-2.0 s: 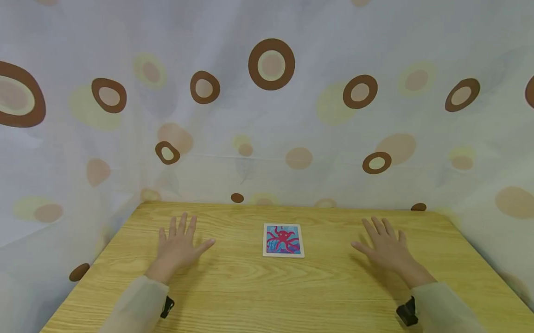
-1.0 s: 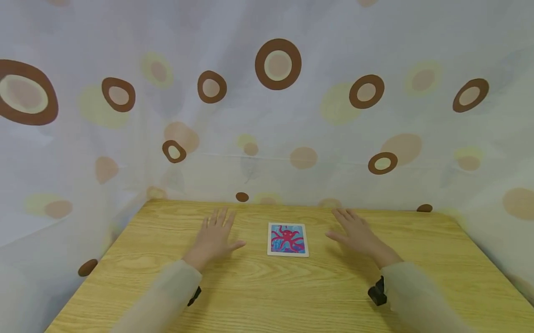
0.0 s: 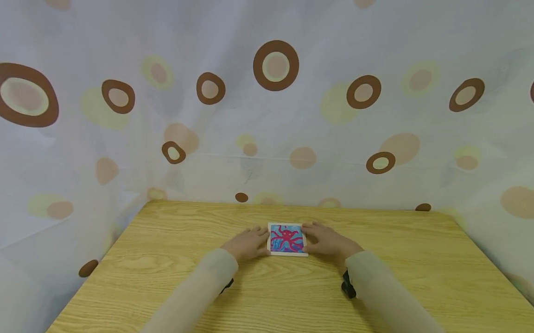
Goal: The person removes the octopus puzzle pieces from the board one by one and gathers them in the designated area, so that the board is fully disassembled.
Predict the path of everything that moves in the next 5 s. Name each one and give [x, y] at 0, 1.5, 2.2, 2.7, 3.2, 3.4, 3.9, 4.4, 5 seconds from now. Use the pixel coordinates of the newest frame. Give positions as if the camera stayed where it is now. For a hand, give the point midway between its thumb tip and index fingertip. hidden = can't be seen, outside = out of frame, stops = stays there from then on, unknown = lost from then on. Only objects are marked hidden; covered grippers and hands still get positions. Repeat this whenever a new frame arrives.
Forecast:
square wooden puzzle board: [287, 240] [296, 286] [298, 293] stops
blue corner piece with tentacle tips: [276, 229] [282, 272] [282, 279] [283, 278] [283, 278] [283, 278] [283, 277] [283, 274] [323, 225]
blue and red edge piece: [286, 229] [294, 272] [296, 279] hidden hidden hidden hidden hidden [295, 277]
light blue corner piece: [297, 230] [307, 273] hidden hidden hidden hidden hidden hidden [308, 278]
blue piece with red stripe: [276, 239] [283, 285] [283, 291] stops
mostly red puzzle piece: [287, 239] [295, 285] [297, 291] stops
left hand: [277, 239] [283, 290] [284, 284] unknown
right hand: [306, 235] [317, 280] [310, 282] [290, 275] [289, 276] [289, 274] [290, 270] [291, 265] [329, 221]

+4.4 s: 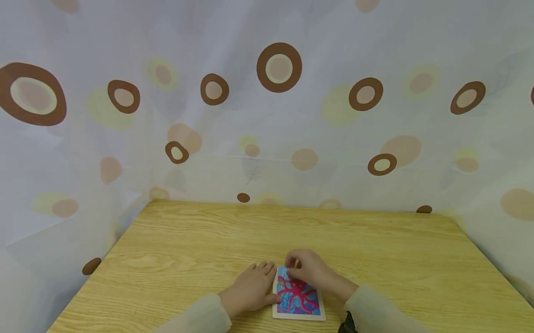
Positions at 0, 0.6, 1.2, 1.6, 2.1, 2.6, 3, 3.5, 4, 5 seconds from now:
blue corner piece with tentacle tips: [285, 274] [324, 226] [328, 230] stops
right hand: [292, 265] [331, 222] [335, 226] [333, 225] [333, 225] [331, 221] [313, 234] [297, 273] [295, 278] [302, 268]

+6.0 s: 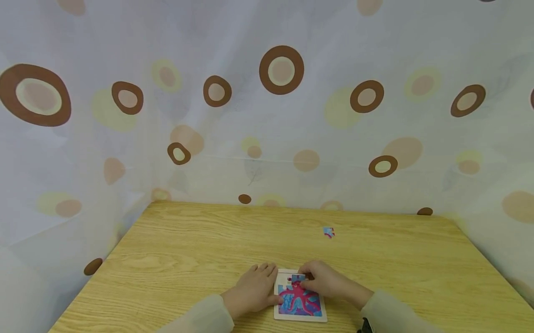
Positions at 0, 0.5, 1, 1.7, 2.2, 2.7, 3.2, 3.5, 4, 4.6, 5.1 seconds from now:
blue and red edge piece: [299, 279] [335, 230] [378, 227] [381, 233] stops
right hand: [304, 280] [343, 228] [385, 223] [388, 230] [389, 229] [358, 220] [318, 260] [310, 279] [310, 282] [310, 282] [311, 276]

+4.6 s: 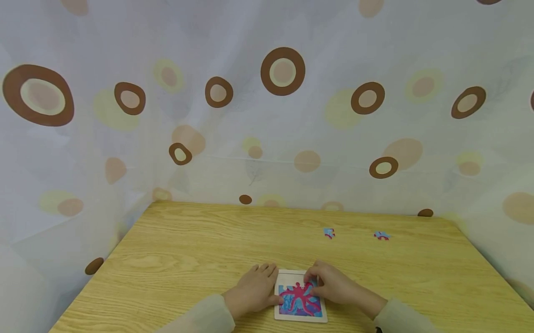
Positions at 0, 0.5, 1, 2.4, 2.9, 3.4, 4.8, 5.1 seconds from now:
light blue corner piece: [311, 280] [310, 277] [311, 279] hidden hidden [435, 244] hidden [432, 241]

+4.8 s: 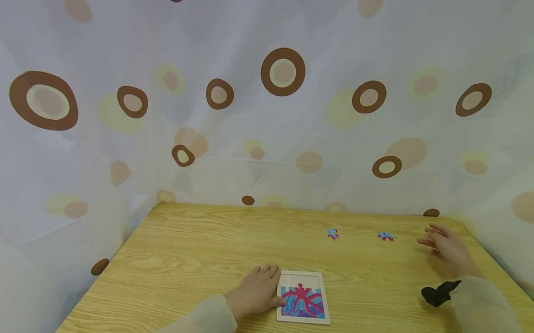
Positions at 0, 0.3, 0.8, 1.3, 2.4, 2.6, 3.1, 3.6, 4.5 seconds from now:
blue piece with red stripe: [289, 294] [289, 294] [289, 294] [289, 294] [290, 293] [291, 291] [328, 272] [344, 277] hidden
right hand: [426, 223] [384, 215] [319, 251] [296, 287] [298, 283] [300, 282] [333, 264] [348, 268] [327, 270]

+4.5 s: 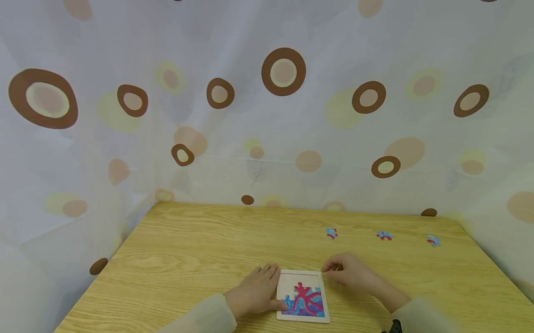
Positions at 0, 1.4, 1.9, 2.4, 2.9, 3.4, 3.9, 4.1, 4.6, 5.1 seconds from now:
mostly red puzzle piece: [302, 292] [302, 291] [304, 287] [350, 263] [397, 273] [410, 282] stops
right hand: [327, 269] [306, 279] [309, 272] [354, 251] [398, 259] [409, 269] [406, 265] [395, 256] [346, 258] [316, 285]

